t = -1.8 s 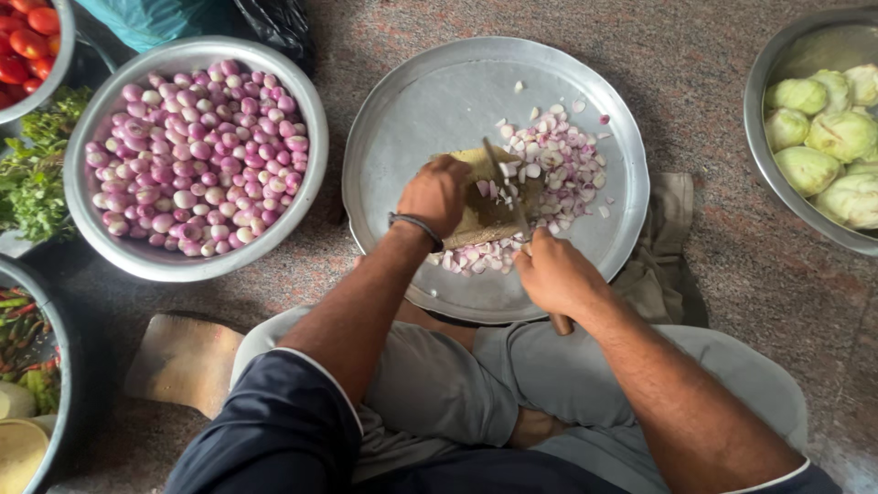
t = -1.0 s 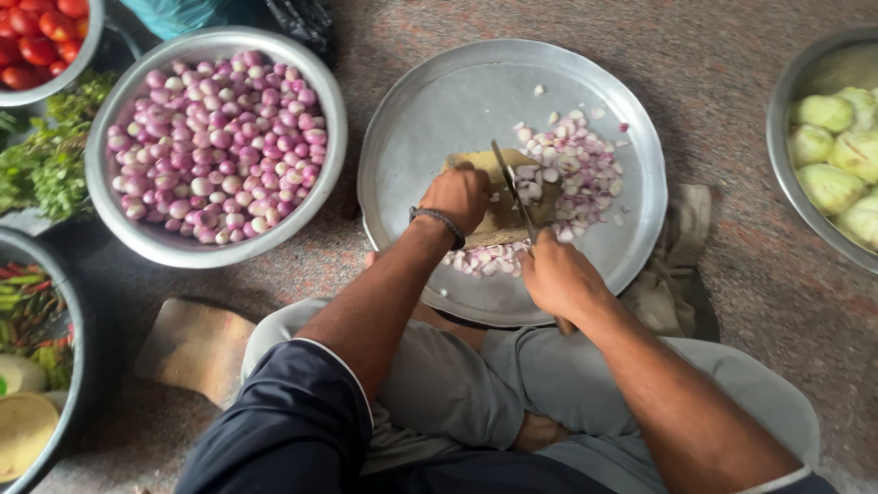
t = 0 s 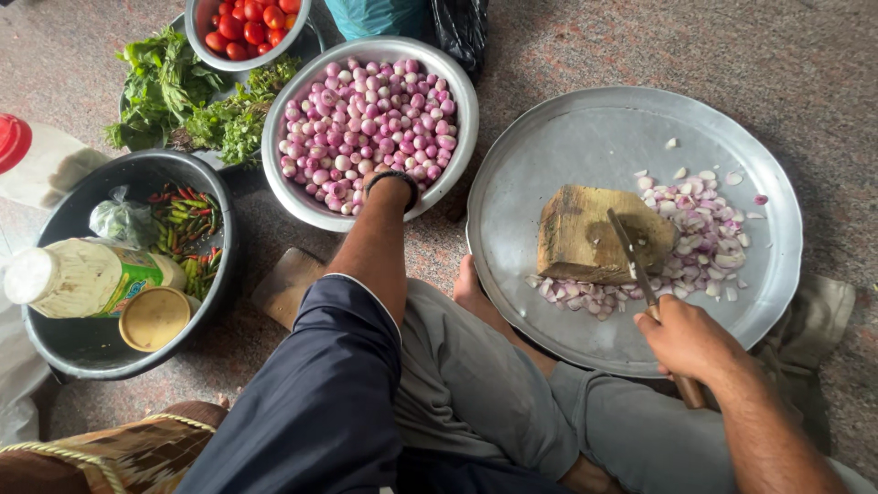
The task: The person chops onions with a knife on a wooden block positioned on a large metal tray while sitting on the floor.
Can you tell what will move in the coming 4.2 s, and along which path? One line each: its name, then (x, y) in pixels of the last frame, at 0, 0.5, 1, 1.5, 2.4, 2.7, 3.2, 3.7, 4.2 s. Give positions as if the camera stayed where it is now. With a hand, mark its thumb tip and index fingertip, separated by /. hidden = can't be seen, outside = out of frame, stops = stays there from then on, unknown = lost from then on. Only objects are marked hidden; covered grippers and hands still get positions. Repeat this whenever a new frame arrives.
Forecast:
knife with wooden handle: (645, 285) (652, 284) (688, 278) (662, 280) (639, 296) (634, 297) (631, 302) (643, 302) (648, 293)
small peeled purple onion: hidden hidden hidden (605, 250) (612, 239) (614, 247) (619, 246) stops
left hand: (406, 172)/(387, 169) (398, 202)/(393, 196) (575, 218)/(569, 208) (575, 198)/(582, 188) (604, 239)/(601, 229) (605, 236)/(601, 229) (609, 238)/(608, 228) (620, 241)/(609, 232) (626, 238)/(612, 235)
right hand: (639, 315)/(659, 326) (642, 312)/(658, 329) (670, 302)/(682, 317) (653, 303)/(671, 310) (637, 328)/(657, 336) (630, 330)/(645, 340) (621, 330)/(641, 332) (630, 322)/(635, 344) (648, 330)/(667, 327)

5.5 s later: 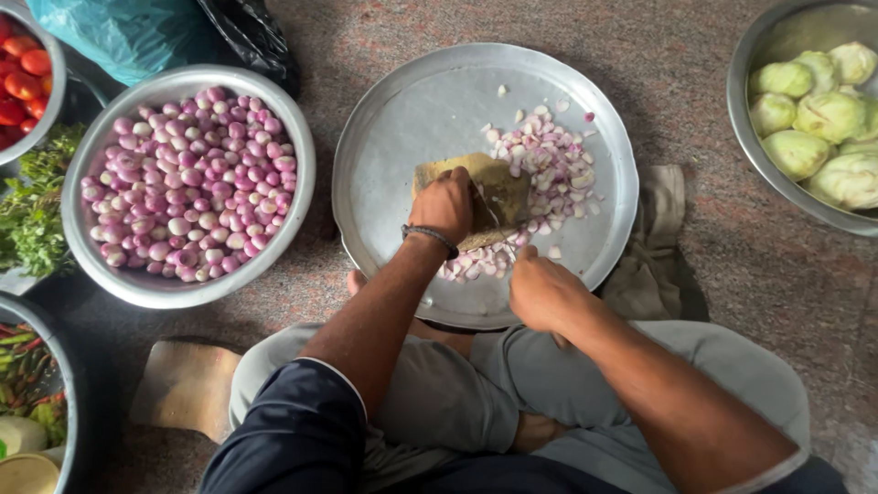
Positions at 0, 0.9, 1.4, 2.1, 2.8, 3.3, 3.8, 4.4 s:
knife with wooden handle: (503, 240) (517, 235) (512, 242) (518, 224) (531, 213) (507, 236) (500, 238) (502, 242)
right hand: (525, 284)/(537, 253) (526, 274)/(540, 275) (529, 285)/(546, 280) (531, 258)/(547, 245) (540, 253)/(559, 244) (523, 273)/(541, 264) (515, 280)/(533, 266) (506, 279)/(524, 274)

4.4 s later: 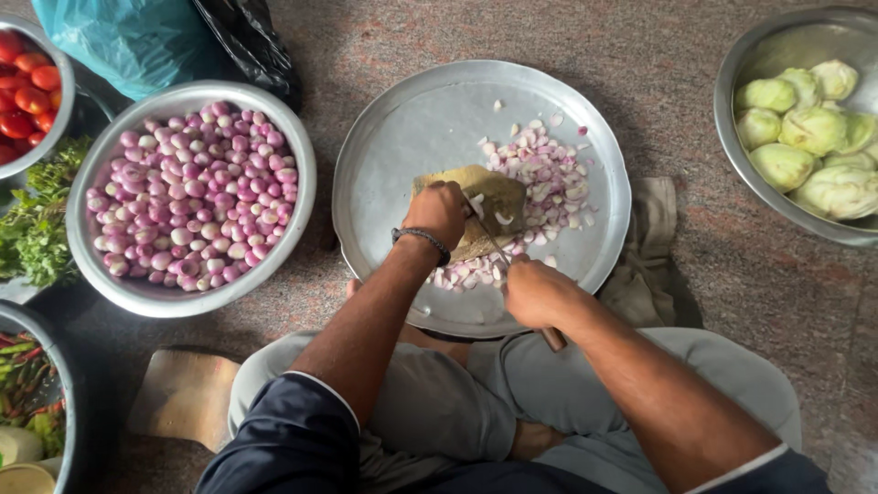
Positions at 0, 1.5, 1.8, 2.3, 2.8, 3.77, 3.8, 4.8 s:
knife with wooden handle: (499, 251) (502, 243) (501, 244) (499, 251) (500, 253) (520, 240) (519, 240) (497, 252)
left hand: (464, 205)/(457, 202) (461, 203)/(459, 202) (457, 200)/(456, 201) (459, 205)/(458, 206) (459, 209)/(460, 207) (469, 212)/(474, 192) (467, 212)/(472, 193) (461, 207)/(451, 207)
right hand: (503, 288)/(521, 282) (520, 281)/(529, 262) (517, 284)/(530, 273) (515, 290)/(525, 270) (506, 290)/(521, 305) (525, 269)/(542, 264) (523, 275)/(540, 270) (517, 288)/(527, 259)

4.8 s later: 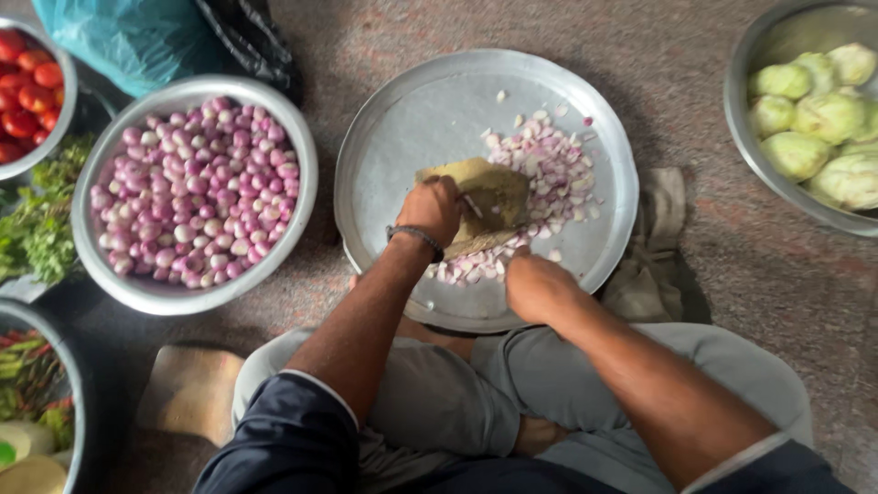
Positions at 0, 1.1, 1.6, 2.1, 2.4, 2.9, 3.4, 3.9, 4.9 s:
knife with wooden handle: (499, 244) (497, 244) (507, 241) (496, 243) (494, 248) (515, 224) (486, 244) (518, 233) (499, 225)
left hand: (463, 199)/(453, 198) (451, 197)/(443, 192) (457, 197)/(454, 197) (455, 197)/(452, 197) (451, 200)/(452, 200) (462, 214)/(464, 183) (453, 207)/(450, 204) (322, 161)/(312, 165) (248, 213)/(223, 208)
right hand: (520, 280)/(530, 250) (506, 276)/(523, 294) (515, 271)/(533, 265) (504, 278)/(517, 276) (502, 277)/(514, 281) (518, 257)/(537, 252) (491, 273)/(505, 263) (516, 256)/(526, 264) (504, 259)/(523, 262)

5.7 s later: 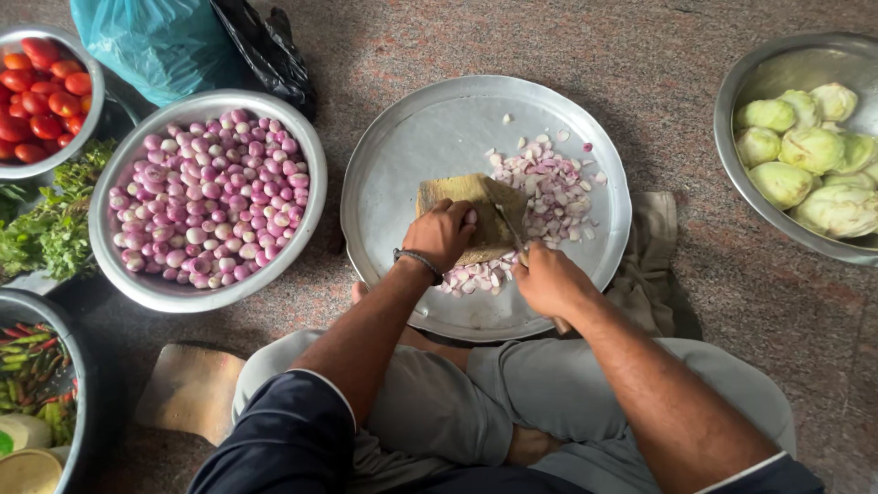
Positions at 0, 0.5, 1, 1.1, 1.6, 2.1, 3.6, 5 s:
knife with wooden handle: (517, 243) (497, 251) (501, 264) (500, 265) (511, 262) (509, 260) (510, 261) (518, 256)
small peeled purple onion: (471, 217) (477, 218) (477, 213) (478, 215) (487, 213) (488, 211) hidden hidden
right hand: (514, 262)/(533, 256) (501, 277)/(517, 267) (509, 300)/(529, 297) (504, 296)/(519, 291) (510, 287)/(523, 300) (516, 291)/(530, 283) (511, 284)/(525, 286) (521, 284)/(542, 281)

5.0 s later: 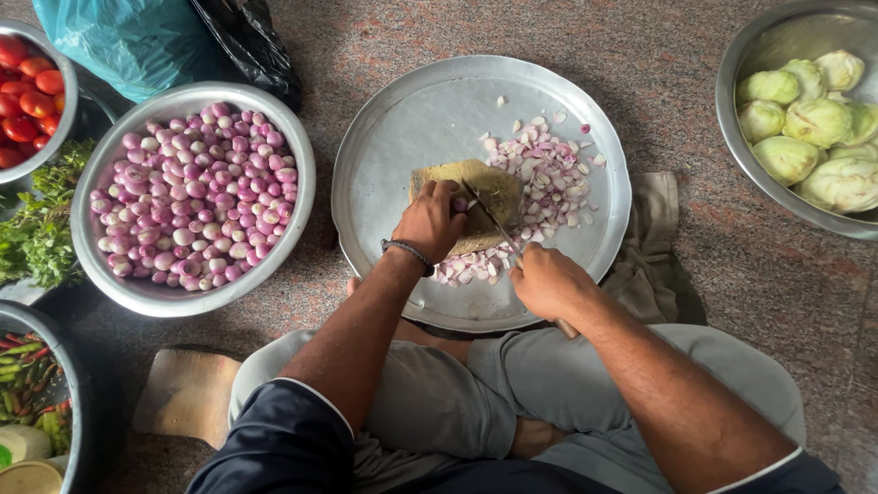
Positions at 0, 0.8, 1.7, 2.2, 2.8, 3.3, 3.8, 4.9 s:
knife with wooden handle: (509, 243) (495, 250) (501, 246) (498, 247) (511, 246) (497, 243) (538, 227) (494, 249)
left hand: (460, 215)/(453, 186) (456, 207)/(454, 204) (462, 203)/(456, 199) (458, 206)/(458, 200) (465, 206)/(459, 199) (461, 204)/(460, 202) (448, 193)/(451, 185) (456, 201)/(451, 202)
right hand: (513, 271)/(534, 267) (499, 276)/(517, 279) (512, 279)/(528, 293) (503, 276)/(515, 274) (518, 276)/(533, 285) (495, 271)/(517, 284) (535, 259)/(542, 265) (510, 279)/(525, 262)

